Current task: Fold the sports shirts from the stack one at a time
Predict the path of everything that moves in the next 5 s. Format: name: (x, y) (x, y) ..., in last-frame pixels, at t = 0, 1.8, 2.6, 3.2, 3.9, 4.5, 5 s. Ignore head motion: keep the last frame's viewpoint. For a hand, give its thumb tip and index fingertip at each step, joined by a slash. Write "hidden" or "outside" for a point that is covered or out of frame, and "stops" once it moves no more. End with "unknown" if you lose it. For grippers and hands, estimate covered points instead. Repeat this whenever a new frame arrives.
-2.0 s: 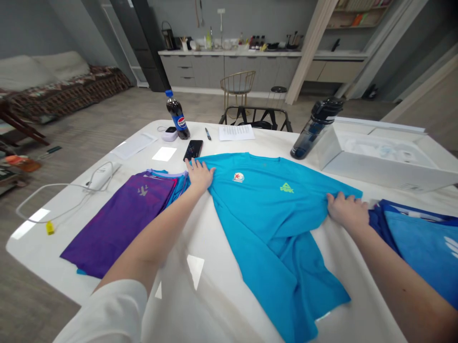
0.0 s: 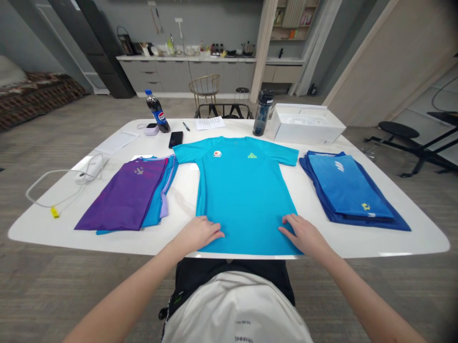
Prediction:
turquoise sports shirt with white print: (242, 193) (235, 189) (228, 192) (228, 195) (228, 196) (223, 193) (223, 190)
left hand: (224, 235)/(215, 235) (233, 130)/(236, 135) (219, 143)/(218, 142) (233, 166)/(238, 166) (244, 174)/(249, 175) (239, 224)/(243, 224) (226, 199)/(229, 199)
right hand: (281, 227)/(284, 226) (233, 115)/(236, 125) (252, 137)/(253, 136) (244, 165)/(245, 165) (258, 202)/(270, 210) (260, 245)/(262, 236) (248, 213)/(252, 212)

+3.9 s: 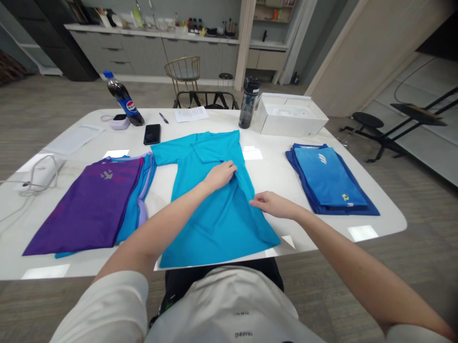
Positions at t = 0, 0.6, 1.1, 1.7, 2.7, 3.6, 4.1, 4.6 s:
turquoise sports shirt with white print: (215, 198) (209, 196) (209, 192) (210, 187) (208, 179) (218, 181) (224, 185) (221, 188)
left hand: (231, 173)/(236, 173) (228, 227)/(232, 226) (212, 203)/(216, 202) (164, 142)/(167, 142) (178, 142)/(173, 144) (196, 134)/(195, 135) (209, 133)/(208, 133) (213, 157)/(214, 154)
right hand: (247, 203)/(259, 210) (250, 247)/(252, 236) (236, 215)/(241, 213) (191, 141)/(191, 141) (192, 133)/(191, 134) (215, 138)/(217, 140) (232, 139)/(236, 138) (225, 147)/(226, 145)

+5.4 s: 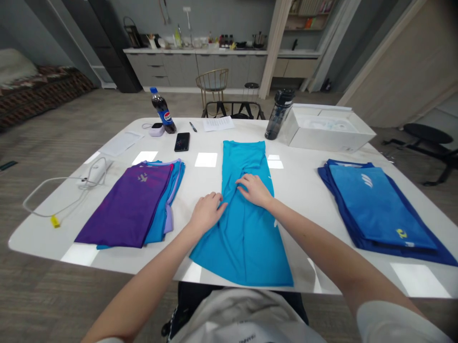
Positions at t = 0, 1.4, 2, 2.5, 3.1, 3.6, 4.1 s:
turquoise sports shirt with white print: (243, 210) (249, 202) (250, 201) (245, 174) (246, 170) stops
left hand: (226, 204)/(223, 202) (229, 254)/(245, 260) (240, 250)/(247, 253) (236, 158)/(232, 154) (231, 149)/(230, 141) (239, 155)/(237, 148) (241, 183)/(240, 172)
right hand: (239, 188)/(236, 184) (262, 231)/(254, 232) (287, 250)/(282, 254) (261, 159)/(263, 163) (263, 148)/(264, 149) (254, 153)/(255, 147) (258, 181)/(258, 172)

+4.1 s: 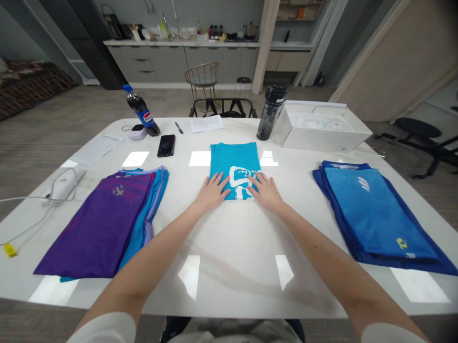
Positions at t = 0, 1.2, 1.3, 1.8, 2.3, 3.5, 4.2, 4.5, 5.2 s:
turquoise sports shirt with white print: (235, 171) (241, 232) (241, 230) (245, 239) (400, 317) (378, 212) stops
purple sports shirt with pink-striped sleeve: (99, 222) (99, 222) (99, 222) (99, 222) (99, 222) (99, 222) (96, 227) (65, 218) (240, 206)
left hand: (230, 192)/(229, 179) (216, 193)/(210, 182) (219, 191)/(211, 181) (224, 196)/(223, 192) (351, 230)/(340, 222) (206, 185)/(209, 179) (99, 200)/(106, 201) (136, 164)/(141, 169) (231, 188)/(220, 179)
right hand: (249, 188)/(249, 178) (261, 193)/(270, 185) (257, 189)/(265, 184) (268, 206)/(268, 206) outside (240, 194)/(237, 192) (141, 204)/(138, 202) (153, 191)/(156, 171) (300, 243)/(292, 238)

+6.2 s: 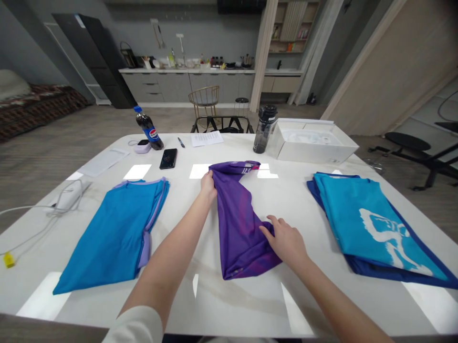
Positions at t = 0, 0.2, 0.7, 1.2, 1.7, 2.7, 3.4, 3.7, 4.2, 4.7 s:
purple sports shirt with pink-striped sleeve: (238, 221) (231, 225) (216, 230) (223, 242) (215, 232) (232, 227) (250, 214) stops
right hand: (263, 226)/(268, 220) (254, 238)/(258, 238) (236, 260)/(238, 260) (241, 211)/(244, 213) (216, 184)/(220, 181) (274, 173)/(280, 169) (288, 166)/(292, 164) (276, 171)/(280, 168) (275, 172)/(278, 166) (276, 172)/(276, 165)

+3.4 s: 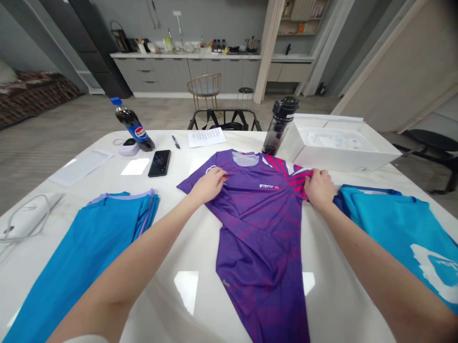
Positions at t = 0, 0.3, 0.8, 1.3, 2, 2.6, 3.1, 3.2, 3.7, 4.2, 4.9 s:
purple sports shirt with pink-striped sleeve: (258, 233) (257, 236) (257, 236) (258, 234) (250, 222) (239, 236) (238, 241) (238, 242) (240, 243) (239, 258) (239, 258)
left hand: (220, 176)/(225, 171) (194, 186)/(197, 184) (189, 178)/(188, 173) (187, 169)/(191, 164) (235, 265)/(252, 263) outside outside outside (214, 298)/(216, 268) (224, 266)/(223, 238) (250, 194)/(242, 180)
right hand: (306, 177)/(311, 173) (292, 182)/(295, 177) (289, 183)/(291, 174) (290, 182)/(289, 172) (289, 315)/(288, 304) outside outside outside (270, 314)/(264, 283) (265, 274)/(260, 245) (282, 197)/(285, 188)

